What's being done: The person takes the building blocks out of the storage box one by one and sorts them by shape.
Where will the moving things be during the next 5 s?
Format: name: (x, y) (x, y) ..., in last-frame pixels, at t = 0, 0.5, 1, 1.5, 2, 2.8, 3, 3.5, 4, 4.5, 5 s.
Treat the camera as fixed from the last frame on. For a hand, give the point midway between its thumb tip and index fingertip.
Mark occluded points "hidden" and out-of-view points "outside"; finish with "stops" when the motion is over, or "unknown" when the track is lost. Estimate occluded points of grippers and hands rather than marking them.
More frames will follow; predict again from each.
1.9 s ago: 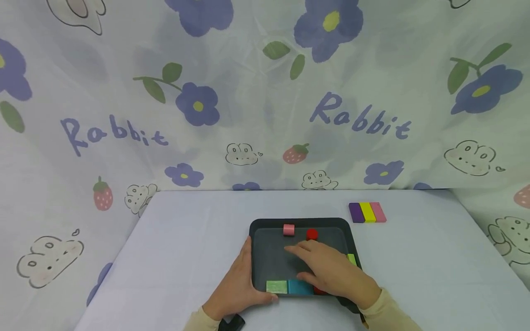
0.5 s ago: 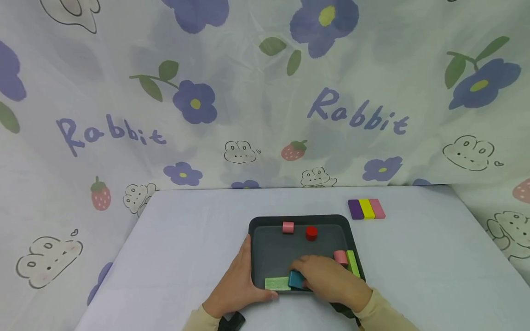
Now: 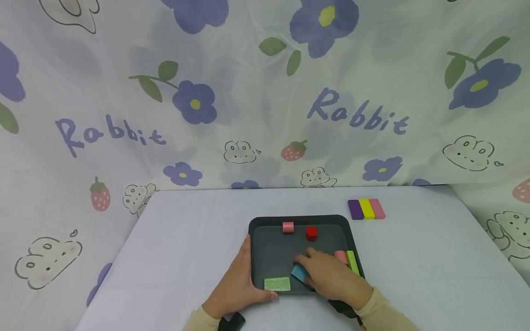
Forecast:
teal rectangular block: (301, 274) (304, 276) (302, 276) (301, 275) (302, 270) (313, 253) (317, 247) (328, 236) (341, 227) (352, 220) (359, 217)
right hand: (291, 277) (295, 278) (294, 278) (293, 277) (294, 273) (304, 256) (308, 250) (320, 238) (332, 229) (344, 222) (352, 220)

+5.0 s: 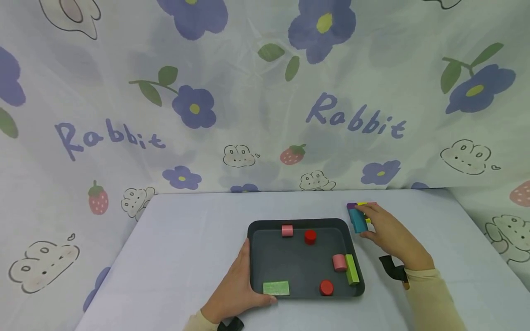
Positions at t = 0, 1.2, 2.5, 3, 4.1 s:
teal rectangular block: (358, 221) (385, 214) stops
right hand: (351, 223) (379, 217) (380, 212) stops

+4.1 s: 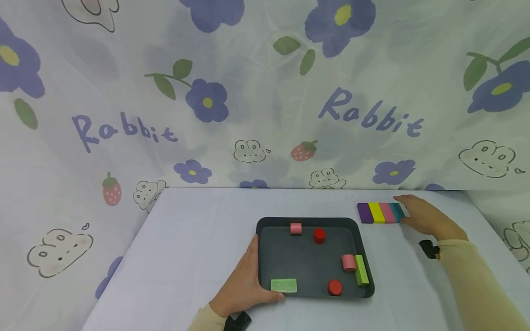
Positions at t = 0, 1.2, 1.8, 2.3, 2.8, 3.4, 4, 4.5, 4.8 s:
green rectangular block: (284, 286) (284, 286) (284, 286) (284, 286) (284, 286) (284, 284) (286, 284) (297, 263) (298, 260)
right hand: (391, 211) (351, 216) (321, 231) (296, 250) (278, 272) (275, 282) (275, 282) (291, 263) (289, 260)

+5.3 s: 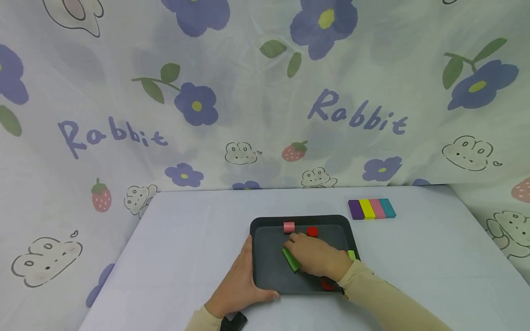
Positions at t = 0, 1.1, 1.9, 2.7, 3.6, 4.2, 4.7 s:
green rectangular block: (291, 259) (315, 235) (339, 220) (364, 210) (388, 206) (398, 205) (397, 205)
right hand: (284, 261) (306, 237) (331, 222) (358, 212) (382, 208) (391, 207) (391, 207)

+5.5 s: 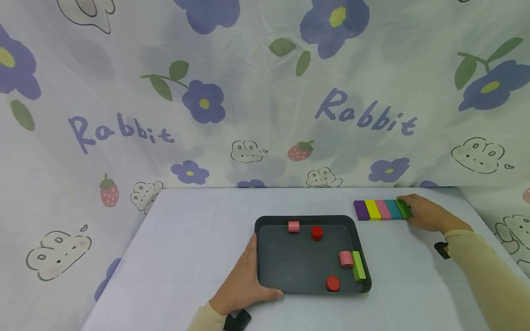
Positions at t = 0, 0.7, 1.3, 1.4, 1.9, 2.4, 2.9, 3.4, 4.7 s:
right hand: (396, 211) (390, 210) (372, 219) (370, 222) (358, 245) (349, 262) (345, 267) (345, 271) (352, 269)

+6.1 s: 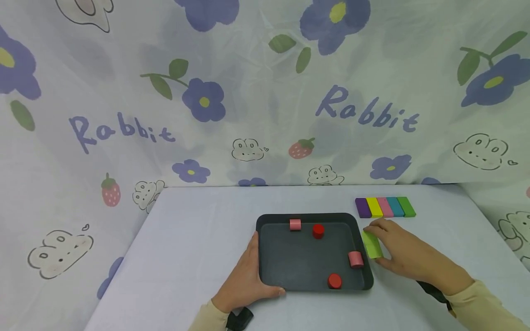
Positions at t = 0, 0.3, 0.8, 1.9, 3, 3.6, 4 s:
lime green rectangular block: (372, 245) (381, 238) (389, 231) (409, 218) (421, 207) (419, 205) (417, 206)
right hand: (363, 249) (371, 243) (380, 235) (401, 221) (414, 209) (412, 206) (410, 205)

